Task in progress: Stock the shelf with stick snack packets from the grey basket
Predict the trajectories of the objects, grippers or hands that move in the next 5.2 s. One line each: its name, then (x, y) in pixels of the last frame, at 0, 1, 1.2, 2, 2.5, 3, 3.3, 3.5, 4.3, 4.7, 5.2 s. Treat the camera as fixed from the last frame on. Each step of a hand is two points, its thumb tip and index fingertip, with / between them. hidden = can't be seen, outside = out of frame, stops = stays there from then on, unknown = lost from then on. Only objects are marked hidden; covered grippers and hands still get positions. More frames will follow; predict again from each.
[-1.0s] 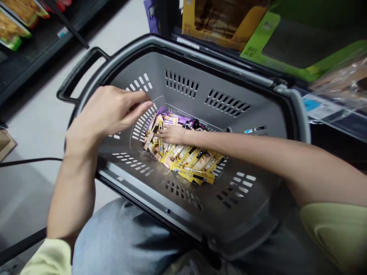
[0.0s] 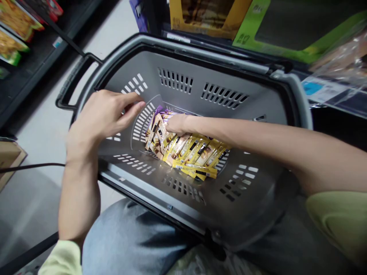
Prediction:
yellow stick snack packet: hidden hidden hidden (149, 114) (148, 111) (155, 106) (148, 109) (146, 107) (143, 112) (156, 93) (157, 80)
yellow stick snack packet: hidden hidden hidden (154, 117) (153, 117) (157, 115) (157, 115) (155, 114) (146, 115) (160, 98) (162, 88)
left hand: (145, 108)/(142, 107) (144, 108)/(141, 108) (144, 108)/(144, 108) (148, 128)/(146, 104) (141, 126)/(141, 112) (138, 121)/(145, 107) (141, 117)/(141, 102) (141, 114)/(140, 100) (149, 127)/(140, 124) (151, 118)/(136, 117) (156, 110)/(145, 109)
right hand: (179, 132)/(174, 131) (176, 133)/(171, 130) (170, 125)/(175, 120) (153, 123)/(160, 121) (158, 122)/(160, 114) (156, 114)/(157, 108) (154, 118)/(154, 111) (151, 117)/(152, 109) (150, 121)/(148, 112) (176, 93)/(173, 85) (164, 97)/(159, 83)

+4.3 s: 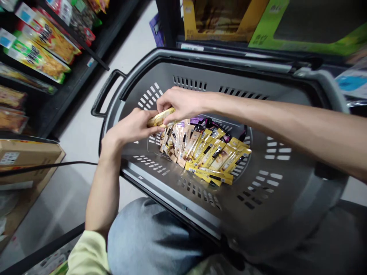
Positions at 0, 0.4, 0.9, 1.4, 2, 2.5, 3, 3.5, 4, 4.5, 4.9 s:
yellow stick snack packet: (161, 117) (173, 100) (174, 89) (164, 85) (171, 86) (174, 79) (169, 78) (167, 77) (167, 77) (169, 85) (167, 98)
yellow stick snack packet: (163, 120) (176, 104) (178, 95) (175, 91) (183, 90) (186, 87) (180, 85) (182, 85) (181, 84) (189, 92) (187, 97)
left hand: (165, 130)/(157, 128) (168, 122)/(154, 122) (173, 115)/(162, 115) (161, 101)/(162, 109) (169, 110)/(169, 102) (170, 115)/(168, 111) (168, 111)/(165, 111) (170, 111)/(165, 110) (168, 110)/(165, 108) (172, 116)/(168, 115) (169, 108)/(165, 108)
right hand: (167, 125)/(165, 117) (191, 99)/(188, 91) (180, 103)/(175, 91) (174, 89)/(172, 80) (168, 96)/(169, 84) (172, 85)/(173, 76) (175, 98)/(175, 81) (176, 97)/(175, 77) (176, 96)/(175, 79) (170, 92)/(169, 83) (169, 103)/(171, 90)

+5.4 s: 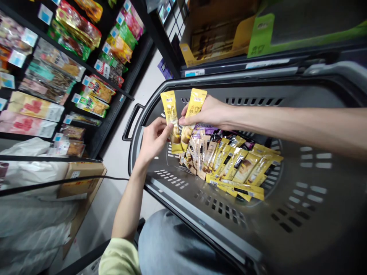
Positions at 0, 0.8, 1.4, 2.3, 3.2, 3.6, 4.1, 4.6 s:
yellow stick snack packet: (192, 118) (185, 121) (185, 121) (182, 121) (183, 118) (183, 119) stops
left hand: (176, 125)/(172, 128) (179, 131)/(173, 125) (182, 133)/(173, 124) (184, 137)/(169, 123) (183, 137)/(168, 124) (184, 136)/(169, 122) (178, 128)/(170, 122) (170, 127)/(170, 121)
right hand: (179, 126)/(184, 116) (179, 123)/(177, 109) (178, 123)/(179, 112) (176, 116)/(178, 110) (179, 134)/(180, 127) (180, 131)/(181, 126) (176, 123)/(176, 121) (180, 119)/(181, 123)

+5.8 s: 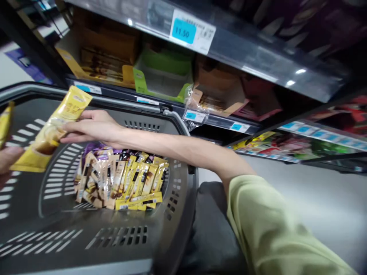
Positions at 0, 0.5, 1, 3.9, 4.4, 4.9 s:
yellow stick snack packet: hidden hidden hidden (60, 154) (72, 169) (70, 163)
yellow stick snack packet: (53, 130) (50, 117) (45, 131) hidden hidden hidden
right hand: (57, 131)/(58, 125) (53, 125)/(52, 120) (38, 165)/(56, 162) (150, 150)/(155, 137) (84, 170)/(85, 162) (94, 156)/(94, 152)

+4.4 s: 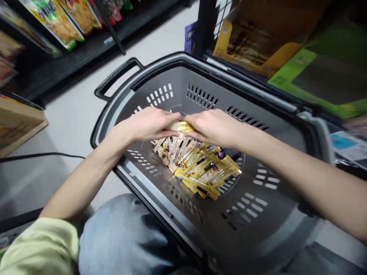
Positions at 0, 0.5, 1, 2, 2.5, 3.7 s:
yellow stick snack packet: (181, 126) (182, 121) (186, 117) (206, 87) (211, 87) (183, 97)
right hand: (187, 132)/(188, 125) (198, 124)/(197, 121) (202, 122)/(201, 119) (220, 71)/(225, 52) (226, 63)/(229, 75) (194, 111)/(190, 93)

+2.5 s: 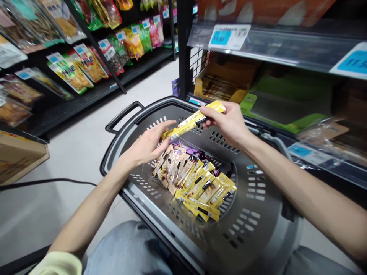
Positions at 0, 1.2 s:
yellow stick snack packet: (193, 121) (174, 129)
left hand: (171, 139)/(175, 122) (166, 132)/(171, 126)
right hand: (199, 108)/(203, 113) (183, 138)/(179, 126)

